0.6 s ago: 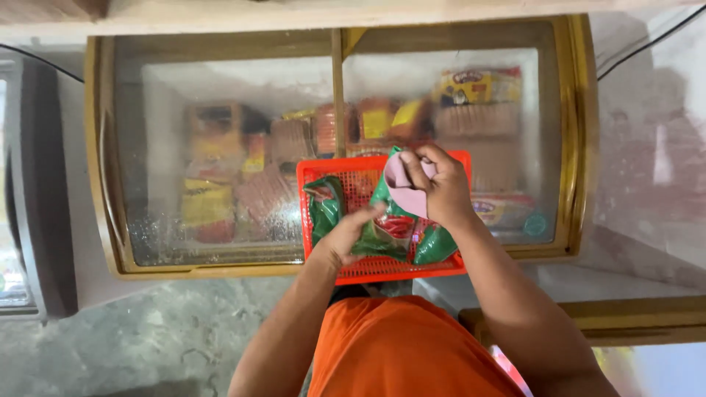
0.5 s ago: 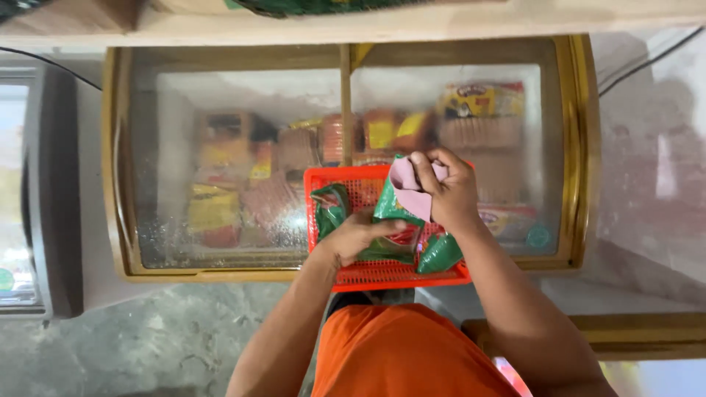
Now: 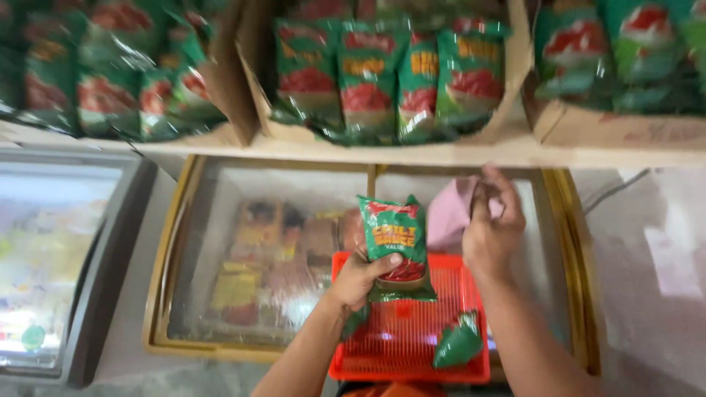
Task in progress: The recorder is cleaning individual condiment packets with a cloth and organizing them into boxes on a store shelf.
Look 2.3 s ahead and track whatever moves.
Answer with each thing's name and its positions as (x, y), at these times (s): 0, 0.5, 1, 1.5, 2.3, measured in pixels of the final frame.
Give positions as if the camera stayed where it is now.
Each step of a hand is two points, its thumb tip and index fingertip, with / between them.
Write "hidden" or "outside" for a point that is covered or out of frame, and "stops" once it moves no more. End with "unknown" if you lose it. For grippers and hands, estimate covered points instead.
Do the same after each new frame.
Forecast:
green chili sauce packet: (395, 247) (361, 129) (342, 63) (321, 32) (338, 33)
pink cloth: (452, 212) (380, 227) (358, 170) (326, 109) (336, 129)
left hand: (400, 259)/(403, 242) (362, 122)/(358, 98) (340, 21)/(333, 8) outside (348, 41)/(318, 2)
right hand: (478, 187)/(480, 177) (385, 181)/(384, 153) (363, 111)/(368, 88) (327, 55)/(334, 35) (339, 88)/(339, 60)

